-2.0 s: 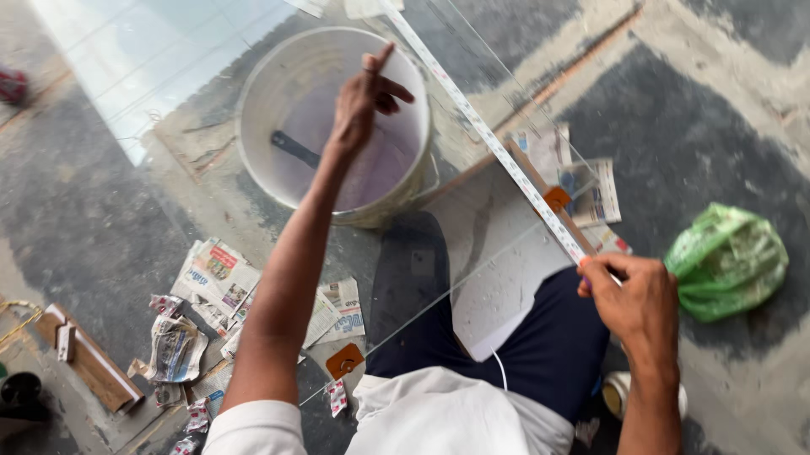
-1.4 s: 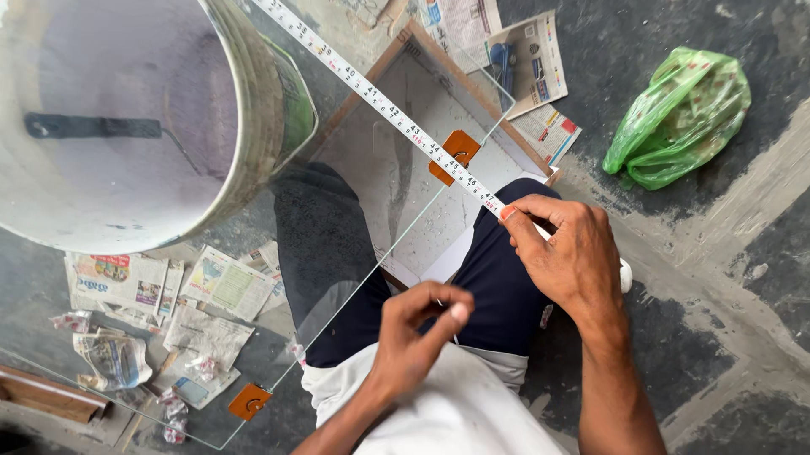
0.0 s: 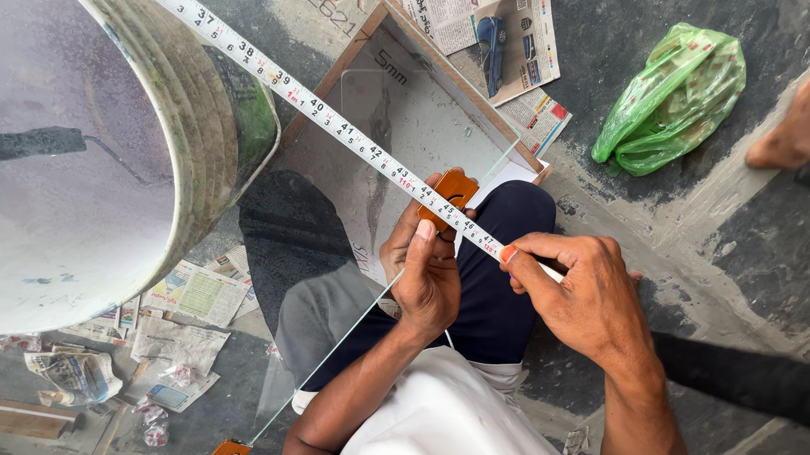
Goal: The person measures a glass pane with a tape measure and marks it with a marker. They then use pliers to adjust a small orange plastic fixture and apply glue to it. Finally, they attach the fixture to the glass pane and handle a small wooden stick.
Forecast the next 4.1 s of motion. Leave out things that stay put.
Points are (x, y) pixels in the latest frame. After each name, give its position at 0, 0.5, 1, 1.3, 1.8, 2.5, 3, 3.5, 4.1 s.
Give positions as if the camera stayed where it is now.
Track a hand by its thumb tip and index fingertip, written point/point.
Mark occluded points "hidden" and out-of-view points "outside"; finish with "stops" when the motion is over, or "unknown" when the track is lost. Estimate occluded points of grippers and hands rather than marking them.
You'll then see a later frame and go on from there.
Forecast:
white tape measure: (348, 134) (348, 134) (351, 132) (353, 124) (367, 122) (321, 82) (359, 127) (360, 127) (380, 137)
orange plastic fixture: (449, 198) (449, 200) (450, 199) (449, 192) (447, 166) (440, 175) (438, 177) (442, 174) (453, 181)
left hand: (426, 228)/(437, 185) (423, 227)/(438, 181) (425, 225)/(435, 177) (423, 219)/(435, 170) (417, 201)/(430, 153) (422, 218)/(433, 186) (459, 252)/(453, 231) (411, 183)/(450, 157) (444, 196)/(471, 156)
right hand: (506, 253)/(505, 258) (508, 254)/(506, 260) (509, 254)/(506, 259) (508, 249)/(505, 252) (500, 239)/(499, 242) (492, 225)/(492, 231) (499, 238)/(496, 236) (505, 244)/(501, 245) (510, 248)/(504, 249)

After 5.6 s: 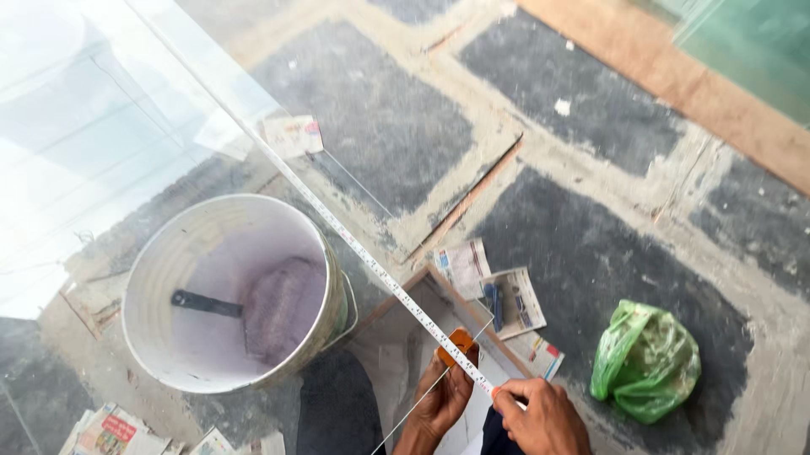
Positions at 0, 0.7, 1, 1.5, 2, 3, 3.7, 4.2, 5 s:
white tape measure: (342, 233) (328, 202) (326, 199) (347, 242) (391, 284) (384, 309) (380, 313) (380, 311) (393, 318)
orange plastic fixture: (457, 349) (455, 341) (455, 346) (449, 352) (442, 338) (452, 357) stops
left hand: (440, 352)/(459, 332) (439, 332)/(467, 319) (436, 332)/(470, 326) (433, 331)/(466, 329) (423, 336)/(451, 323) (429, 361)/(465, 351) (434, 371)/(467, 358) stops
right hand: (493, 387)/(498, 406) (492, 365)/(496, 380) (490, 357)/(494, 370) (478, 368)/(479, 369) (482, 376)/(484, 374) (499, 409)/(499, 427) stops

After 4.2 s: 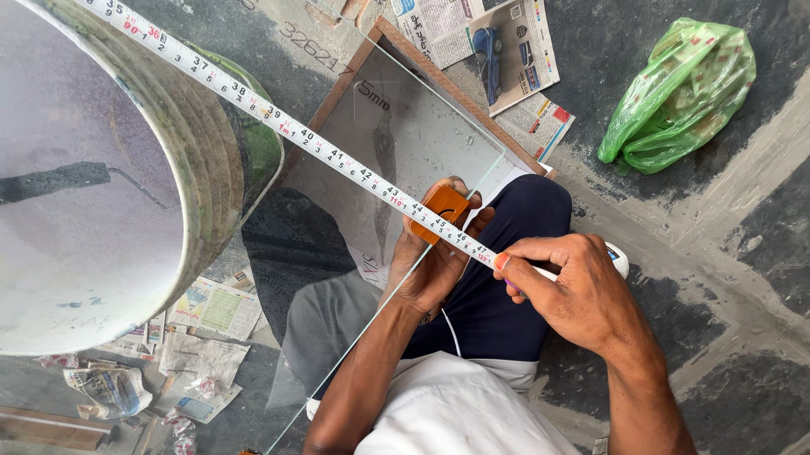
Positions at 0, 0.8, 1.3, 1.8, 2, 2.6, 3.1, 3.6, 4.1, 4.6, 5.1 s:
white tape measure: (313, 143) (338, 150) (338, 150) (321, 147) (322, 149) (357, 146) (415, 107) hidden hidden hidden hidden
orange plastic fixture: (439, 214) (440, 211) (440, 212) (440, 214) (439, 214) (443, 206) (449, 257) (453, 293) (441, 285) (466, 270) (459, 313)
left hand: (412, 233)/(454, 189) (412, 229)/(455, 183) (414, 230)/(455, 183) (417, 233)/(454, 183) (415, 234)/(453, 184) (411, 227)/(452, 177) (460, 226)/(480, 181) (453, 290)/(471, 269) (442, 288)/(452, 259) (463, 273)/(478, 248) (459, 323)/(458, 303)
right hand: (502, 260)/(500, 273) (502, 258)/(499, 268) (502, 257)/(500, 269) (505, 262)/(502, 270) (503, 261)/(502, 271) (498, 245)/(498, 246) (504, 183)/(525, 180) unknown

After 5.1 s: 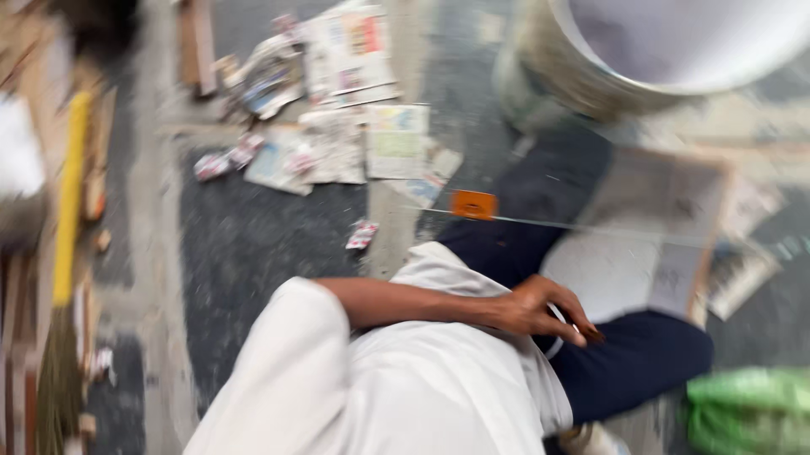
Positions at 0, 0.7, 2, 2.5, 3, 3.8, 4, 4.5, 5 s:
orange plastic fixture: (587, 332) (588, 314) (652, 338) (651, 330) (649, 327) (637, 328) (632, 328) (653, 332) (647, 331)
red-handled pliers: hidden hidden outside (580, 391) (579, 391) (568, 388) stops
left hand: (581, 337)/(592, 327) (584, 309)/(582, 315) (651, 336)/(645, 330) (651, 329)/(650, 313) (647, 328)/(644, 312) (636, 329)/(631, 316) (631, 329)/(627, 318) (635, 332)/(649, 328) (625, 333)/(641, 339)
right hand: (601, 346)/(593, 370) (512, 417)/(501, 423) outside (565, 402)/(588, 389) (565, 403)/(592, 388) (547, 394)/(569, 382) (543, 393)/(563, 383) (555, 400)/(559, 382) (555, 395)/(558, 377)

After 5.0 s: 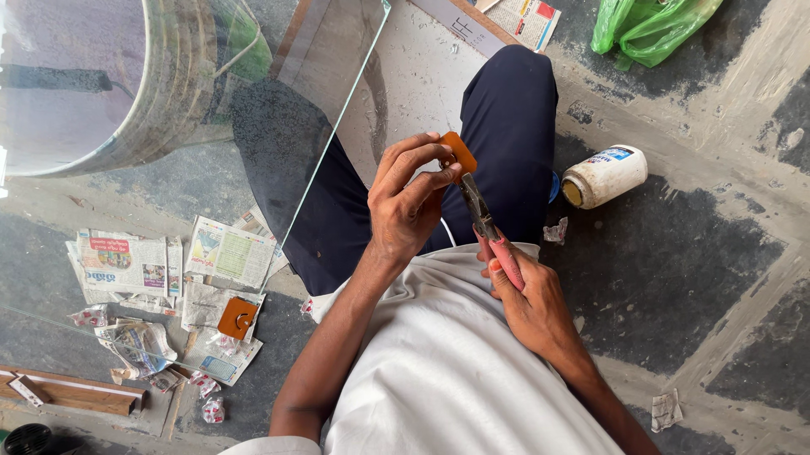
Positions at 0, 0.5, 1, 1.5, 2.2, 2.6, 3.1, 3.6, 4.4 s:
orange plastic fixture: (459, 153) (461, 153) (460, 154) (448, 163) (445, 163) (440, 168) (424, 189) (426, 198) (492, 201)
red-handled pliers: (490, 233) (491, 233) (487, 233) (552, 233) (569, 277) (551, 301) hidden hidden hidden
left hand: (456, 171)/(460, 169) (456, 175)/(463, 170) (456, 173)/(461, 172) (447, 171)/(440, 166) (439, 167)/(449, 155) (437, 174)/(443, 155) (419, 192)/(421, 175) (421, 201)/(420, 181) (490, 208)/(495, 196)
right hand: (490, 261)/(486, 234) (492, 262)/(488, 235) (490, 263)/(488, 230) (545, 258)/(537, 230) (565, 286)/(572, 279) (547, 308)/(565, 278) (544, 200)/(588, 173) (547, 189)/(577, 174) (572, 217)/(578, 200)

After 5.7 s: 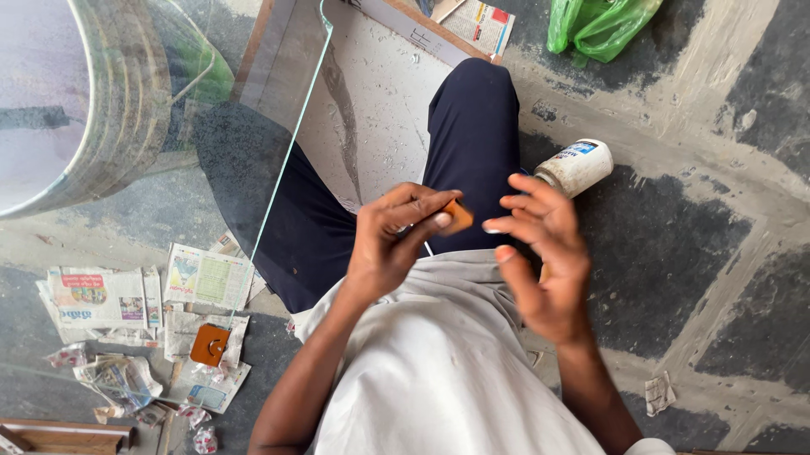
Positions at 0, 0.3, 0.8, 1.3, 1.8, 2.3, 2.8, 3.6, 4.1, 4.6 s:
orange plastic fixture: (454, 217) (455, 240) (453, 236) (451, 239) (455, 241) (453, 239) (449, 233) (450, 224) (449, 216) (445, 206)
left hand: (447, 219)/(455, 196) (448, 229)/(465, 216) (444, 223)/(461, 214) (443, 227)/(457, 218) (447, 229)/(460, 219) (444, 228)/(457, 212) (441, 218)/(451, 199) (440, 231)/(451, 196) (437, 220)/(446, 202) (437, 212)/(443, 193)
right hand: (496, 247)/(487, 225) (501, 273)/(485, 204) (479, 279)/(471, 203) (544, 285)/(486, 248) (498, 267)/(479, 216) (489, 257)/(476, 209) (504, 279)/(477, 234) (500, 304)/(483, 199) (489, 301)/(475, 213) (521, 294)/(466, 220)

